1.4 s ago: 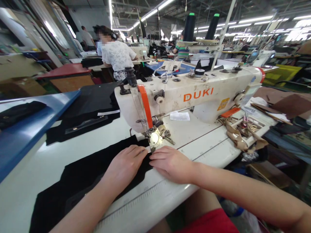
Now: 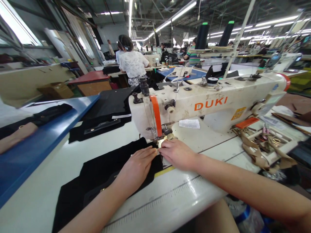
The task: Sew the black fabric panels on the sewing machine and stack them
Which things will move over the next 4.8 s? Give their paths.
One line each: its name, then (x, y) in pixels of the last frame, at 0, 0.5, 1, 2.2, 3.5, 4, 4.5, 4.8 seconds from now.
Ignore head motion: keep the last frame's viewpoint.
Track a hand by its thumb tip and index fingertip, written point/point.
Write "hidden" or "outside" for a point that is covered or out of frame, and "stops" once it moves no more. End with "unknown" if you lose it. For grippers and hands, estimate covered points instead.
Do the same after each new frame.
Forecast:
black fabric panel: (107, 181) (107, 176) (108, 175) (108, 171) hidden (92, 132) stops
right hand: (161, 154)/(161, 155) (161, 152)/(162, 154) (161, 153)/(163, 155) (161, 154)/(163, 156) (163, 170)/(162, 176) (161, 168)/(156, 173) (160, 176)/(162, 177) (161, 176)/(161, 177)

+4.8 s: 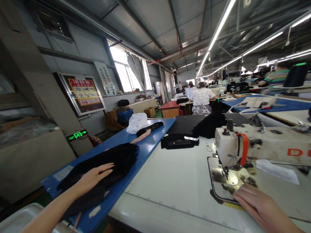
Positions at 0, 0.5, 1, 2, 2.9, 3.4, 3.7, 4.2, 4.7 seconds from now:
black fabric panel: (95, 172) (100, 168) (171, 186) (190, 172) (199, 174) (198, 177) (192, 177) (193, 174) (193, 172)
white label: hidden hidden hidden (280, 164) (271, 179) (220, 176) (219, 178) (224, 177) (225, 177)
left hand: (115, 169)/(117, 166) (103, 154)/(104, 161) (190, 194)/(193, 189) (217, 187)/(216, 172) (220, 189)/(227, 176) (216, 179)/(218, 179) (216, 177)/(219, 179) (219, 175)/(223, 179) (219, 178)/(225, 181)
right hand: (237, 199)/(236, 202) (237, 197)/(235, 201) (235, 192)/(238, 200) (290, 174)/(287, 176) (282, 186)/(278, 188) (236, 197)/(228, 193) (231, 208)/(224, 197) (230, 200)/(225, 195) (231, 203)/(226, 199)

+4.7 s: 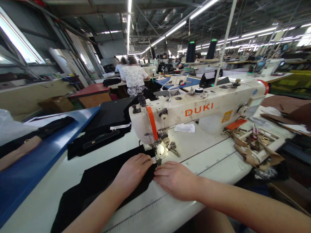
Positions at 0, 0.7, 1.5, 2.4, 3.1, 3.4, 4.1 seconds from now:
black fabric panel: (104, 186) (106, 184) (105, 186) (106, 191) (108, 187) (109, 183) (110, 182)
left hand: (147, 164)/(154, 163) (148, 164)/(154, 162) (151, 171)/(156, 159) (152, 178)/(159, 164) (153, 176)/(159, 162) (153, 169)/(158, 157) (153, 165)/(157, 155)
right hand: (157, 184)/(154, 182) (157, 184)/(155, 182) (159, 161)/(160, 162) (159, 160)/(159, 159) (159, 159)/(160, 159) (160, 156)/(161, 157) (161, 158)/(162, 159)

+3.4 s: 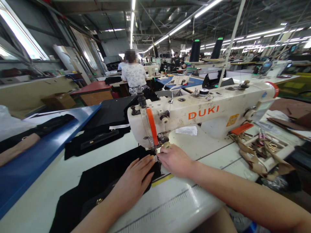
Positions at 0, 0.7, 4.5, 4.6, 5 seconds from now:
black fabric panel: (104, 188) (106, 186) (89, 144) stops
right hand: (159, 159)/(161, 160) (160, 162)/(161, 163) (162, 174)/(157, 176) (162, 173)/(157, 175) (162, 170)/(161, 175)

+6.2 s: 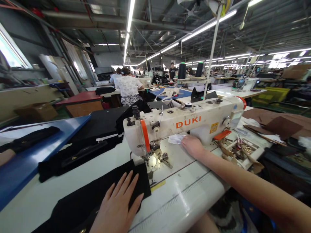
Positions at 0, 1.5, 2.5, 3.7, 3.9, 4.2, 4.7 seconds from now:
black fabric panel: (95, 204) (86, 215) (89, 210) (89, 209) (92, 205) (96, 200) (97, 212)
white label: (179, 138) (141, 177) (145, 175) (134, 180) (135, 174) (136, 170) (138, 183)
left hand: (140, 197)/(138, 176) (133, 184)/(140, 181) (141, 180)/(148, 179) (141, 190)/(148, 177) (143, 184)/(149, 172) (144, 177)/(149, 167) (146, 198)/(153, 183)
right hand: (182, 143)/(182, 146) (149, 203)/(145, 200) (150, 200)/(147, 198) (150, 177)/(150, 178) (151, 173)/(151, 174) stops

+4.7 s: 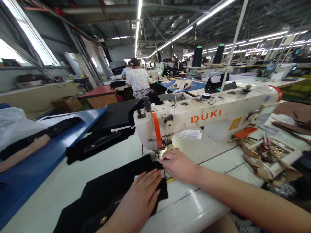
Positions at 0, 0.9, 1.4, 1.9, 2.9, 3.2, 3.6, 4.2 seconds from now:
black fabric panel: (112, 197) (113, 184) (112, 183) (114, 179) outside (72, 126) (95, 146) (95, 146)
white label: (149, 175) (148, 162) hidden hidden (126, 202) (121, 165) (117, 132) (117, 132)
left hand: (157, 190)/(164, 176) (156, 171)/(161, 161) (156, 170)/(161, 160) (156, 167)/(161, 157) outside/(90, 220) (67, 140)/(64, 132) (80, 175)/(76, 165) outside
right hand: (163, 166)/(162, 166) (163, 164)/(165, 166) (164, 165)/(165, 166) (164, 163)/(166, 165) (164, 170)/(162, 175) (165, 170)/(162, 176) (166, 172)/(162, 175) (166, 173)/(161, 175)

